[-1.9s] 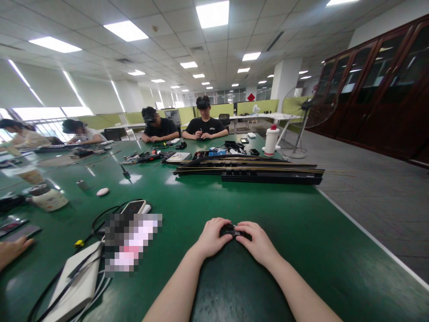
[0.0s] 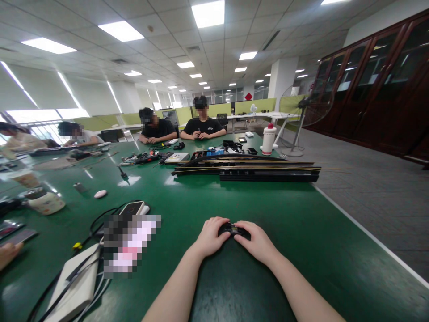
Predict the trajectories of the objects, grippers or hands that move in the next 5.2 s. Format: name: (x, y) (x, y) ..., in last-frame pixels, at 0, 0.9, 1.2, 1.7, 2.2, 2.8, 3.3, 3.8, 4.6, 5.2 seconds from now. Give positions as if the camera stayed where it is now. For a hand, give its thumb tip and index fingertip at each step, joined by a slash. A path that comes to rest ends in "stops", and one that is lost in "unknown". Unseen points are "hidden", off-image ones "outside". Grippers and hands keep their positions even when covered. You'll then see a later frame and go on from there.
small metallic mouse part: (234, 228) (234, 228) (234, 227) (237, 226) (240, 221) (244, 216) stops
right hand: (237, 236)/(232, 226) (236, 236)/(233, 230) (237, 235)/(233, 229) (239, 228)/(237, 222) (241, 224)/(240, 217) (245, 219)/(246, 213) (249, 216)/(249, 211) stops

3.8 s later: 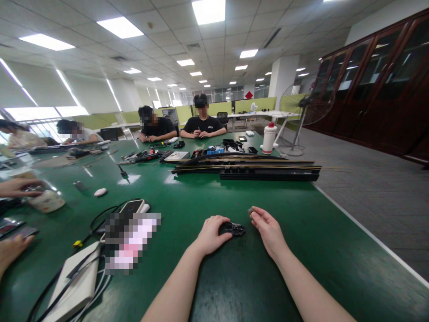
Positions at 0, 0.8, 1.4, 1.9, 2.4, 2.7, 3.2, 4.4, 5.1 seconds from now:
small metallic mouse part: (250, 211) (250, 211) (249, 212) (248, 212) (246, 212) (243, 215) (234, 224) stops
right hand: (252, 213)/(252, 208) (252, 213)/(252, 208) (251, 214)/(251, 209) (250, 214)/(250, 209) (248, 215)/(248, 210) (244, 218)/(243, 212) (237, 229)/(234, 222) (241, 234)/(236, 220) (242, 231)/(236, 221)

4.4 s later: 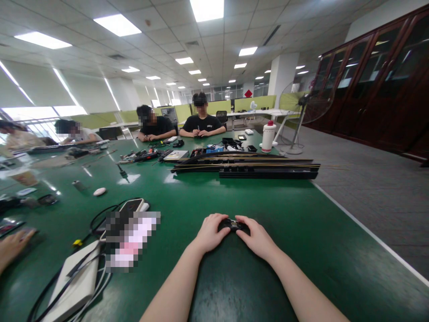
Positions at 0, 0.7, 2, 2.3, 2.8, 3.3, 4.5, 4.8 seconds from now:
small metallic mouse part: (233, 223) (234, 223) (234, 223) (234, 224) (233, 225) (236, 222) (247, 211) (247, 211)
right hand: (239, 231)/(234, 217) (239, 229)/(234, 219) (239, 228)/(234, 220) (237, 232)/(233, 221) (237, 233)/(233, 226) (238, 225)/(236, 219) (249, 212)/(250, 207) (249, 212)/(250, 207)

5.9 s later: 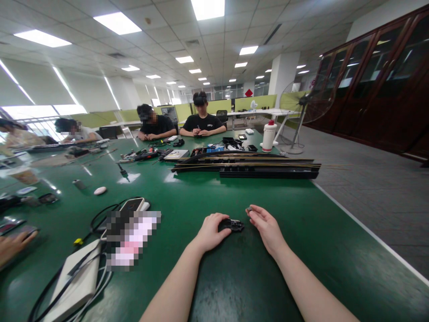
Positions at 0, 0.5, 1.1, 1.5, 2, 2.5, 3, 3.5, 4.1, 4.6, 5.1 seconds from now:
small metallic mouse part: (248, 210) (247, 210) (243, 213) (234, 221) stops
right hand: (250, 211)/(250, 207) (249, 212)/(249, 207) (244, 214)/(244, 209) (237, 224)/(235, 216) (238, 232)/(232, 225) (242, 233)/(236, 218) stops

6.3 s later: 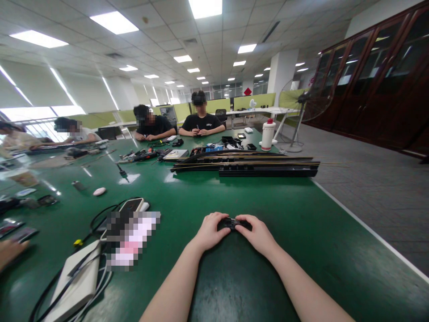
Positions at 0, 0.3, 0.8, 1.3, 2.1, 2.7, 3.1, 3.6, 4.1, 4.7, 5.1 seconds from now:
small metallic mouse part: (235, 221) (238, 217) (243, 211) (246, 208) (247, 208) (241, 211) (231, 220) stops
right hand: (238, 226)/(235, 219) (240, 220)/(238, 214) (243, 213)/(244, 208) (247, 210)/(248, 206) (247, 210)/(249, 206) (241, 214)/(242, 209) (234, 226)/(232, 219) (237, 231)/(231, 222) (238, 231)/(233, 218) stops

